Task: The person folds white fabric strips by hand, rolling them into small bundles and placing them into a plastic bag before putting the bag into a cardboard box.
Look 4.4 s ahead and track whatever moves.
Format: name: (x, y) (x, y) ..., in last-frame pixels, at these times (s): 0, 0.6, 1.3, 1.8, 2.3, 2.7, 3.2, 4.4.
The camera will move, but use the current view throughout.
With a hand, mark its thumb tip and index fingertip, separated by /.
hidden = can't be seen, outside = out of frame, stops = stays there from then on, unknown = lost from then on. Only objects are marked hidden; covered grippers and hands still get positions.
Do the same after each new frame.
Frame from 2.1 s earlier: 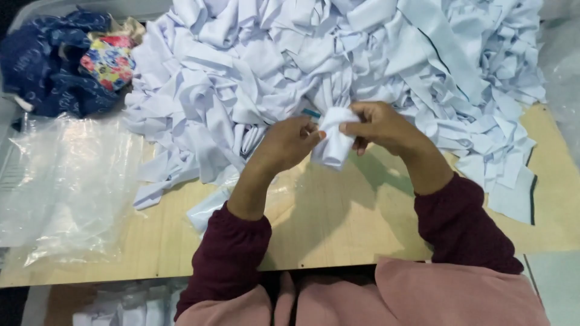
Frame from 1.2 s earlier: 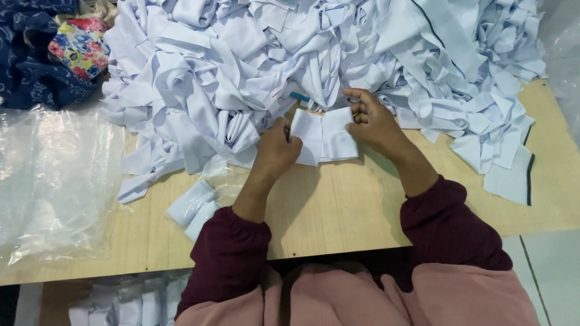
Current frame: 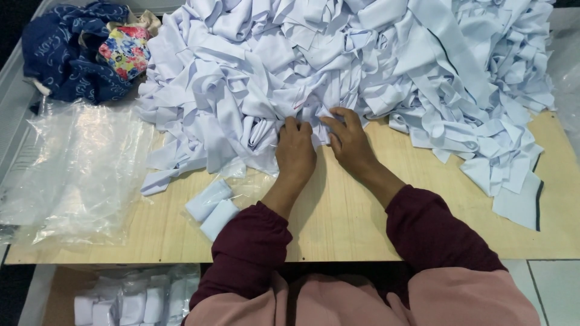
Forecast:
small folded white fabric bundle: (320, 132) (320, 133) (342, 123) hidden hidden hidden hidden hidden
wide white fabric piece: hidden hidden hidden hidden (422, 36) (357, 111) (398, 124) (375, 148)
left hand: (303, 142)/(307, 138) (305, 142)/(308, 137) (332, 113)/(331, 107) outside (426, 8)/(412, 5) (345, 113)/(340, 95) (344, 176)/(338, 135) (314, 141)/(303, 120)
right hand: (331, 133)/(322, 118) (333, 133)/(322, 120) (347, 111)/(340, 102) outside (422, 39)/(429, 21) (373, 119)/(384, 87) (463, 97)/(462, 92) (486, 113)/(477, 102)

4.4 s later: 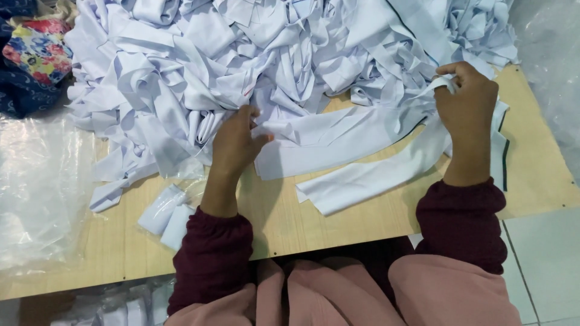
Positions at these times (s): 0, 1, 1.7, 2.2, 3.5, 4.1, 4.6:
wide white fabric piece: (335, 138) (309, 125) (299, 124) (322, 154) (330, 151) (316, 172) (316, 172)
narrow white fabric strip: (381, 177) (353, 181) stops
tapered white fabric piece: hidden hidden hidden hidden hidden (383, 99) (328, 123)
left hand: (272, 137)/(257, 116) (259, 106)/(257, 100) (268, 100)/(276, 100) (259, 142)/(243, 139) (312, 172)/(293, 137) (310, 148)/(306, 112) (259, 148)/(253, 141)
right hand: (444, 88)/(435, 76) (361, 120)/(360, 114) (338, 137)/(332, 127) (383, 130)/(383, 116) (384, 125)/(394, 119) (345, 134)/(343, 127) (410, 112)/(413, 103)

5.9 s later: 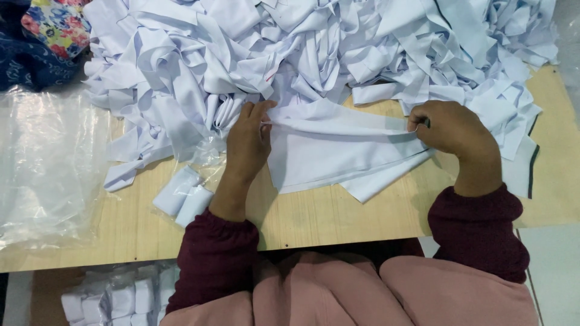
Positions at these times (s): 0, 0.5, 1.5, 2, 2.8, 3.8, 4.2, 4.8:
narrow white fabric strip: (381, 179) (381, 179) (381, 179) (381, 179) (342, 134) (353, 134) (361, 134) (352, 134)
tapered white fabric piece: (340, 131) (327, 139) (342, 131) (342, 131) hidden hidden hidden hidden
left hand: (263, 127)/(274, 105) (270, 122)/(277, 102) (309, 156)/(308, 152) (340, 155)/(341, 156) (262, 108)/(269, 120) (270, 123)/(269, 135) (293, 135)/(280, 144) (291, 123)/(282, 116)
right hand: (420, 129)/(411, 134) (343, 116)/(343, 114) (371, 147)/(378, 146) (367, 188)/(372, 160) (381, 152)/(376, 139) (420, 129)/(415, 114) (435, 123)/(430, 113) (431, 93)/(429, 79)

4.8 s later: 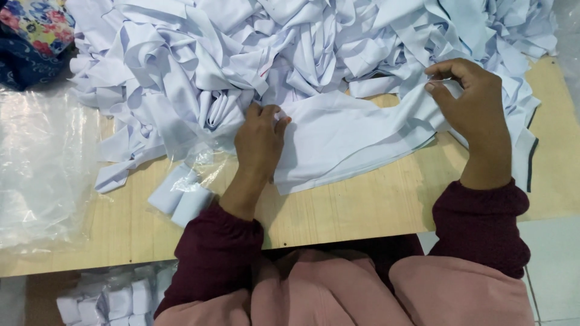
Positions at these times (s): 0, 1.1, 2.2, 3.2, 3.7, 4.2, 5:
wide white fabric piece: (344, 154) (340, 144) (338, 152) (345, 150) (340, 142) (332, 145) (334, 142)
narrow white fabric strip: (349, 129) (330, 126) hidden hidden hidden hidden hidden
left hand: (287, 119)/(278, 111) (274, 130)/(272, 108) (277, 149)/(283, 143) (277, 148)/(271, 145) (263, 131)/(261, 126) (269, 148)/(266, 124) (258, 137)/(265, 131)
right hand: (429, 86)/(426, 72) (345, 109)/(345, 94) (363, 121)/(359, 119) (412, 76)/(407, 68) (421, 113)/(421, 111) (357, 127)/(351, 114) (397, 128)/(398, 118)

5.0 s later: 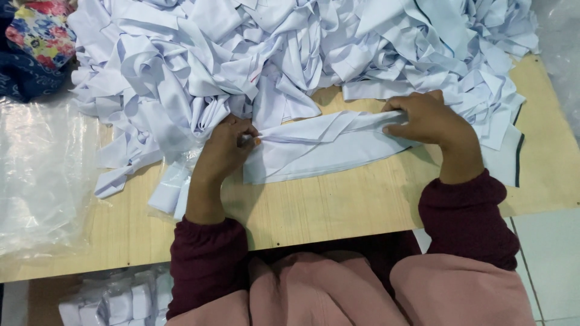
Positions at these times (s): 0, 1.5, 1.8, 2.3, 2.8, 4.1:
wide white fabric piece: (326, 145) (305, 139) (306, 139) (307, 141) (309, 141) (308, 127)
left hand: (252, 142)/(258, 136) (280, 131)/(278, 114) (282, 144)/(287, 141) (282, 148)/(274, 136) (283, 145)/(274, 137) (281, 150)/(285, 140)
right hand: (386, 129)/(388, 120) (361, 153)/(369, 138) (361, 150)/(367, 148) (345, 135)/(345, 120) (340, 138)/(340, 130) (339, 126)/(333, 120)

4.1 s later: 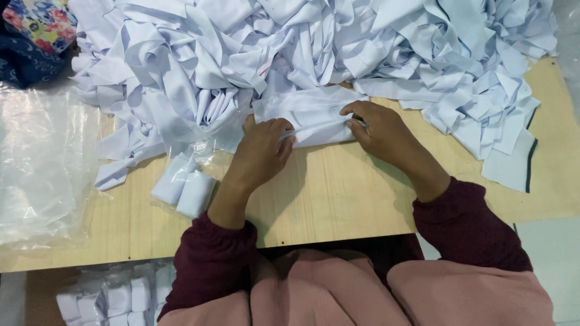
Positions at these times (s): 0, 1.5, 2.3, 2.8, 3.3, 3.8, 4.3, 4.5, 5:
wide white fabric piece: (317, 120) (322, 131) (324, 137) (323, 145) (326, 141) (326, 143) (330, 143) stops
left hand: (289, 144)/(294, 133) (281, 151)/(287, 147) (275, 131)/(278, 118) (279, 130)/(277, 133) (280, 132)/(282, 126) (280, 137)/(284, 132) (287, 148)/(290, 133) (287, 150)/(291, 137) (296, 151)/(291, 153)
right hand: (349, 121)/(343, 115) (373, 145)/(373, 143) (358, 124)/(356, 105) (360, 122)/(359, 128) (357, 126)/(359, 120) (361, 145)/(362, 125) (374, 131)/(369, 137) (378, 134)/(373, 137) (373, 154)/(377, 151)

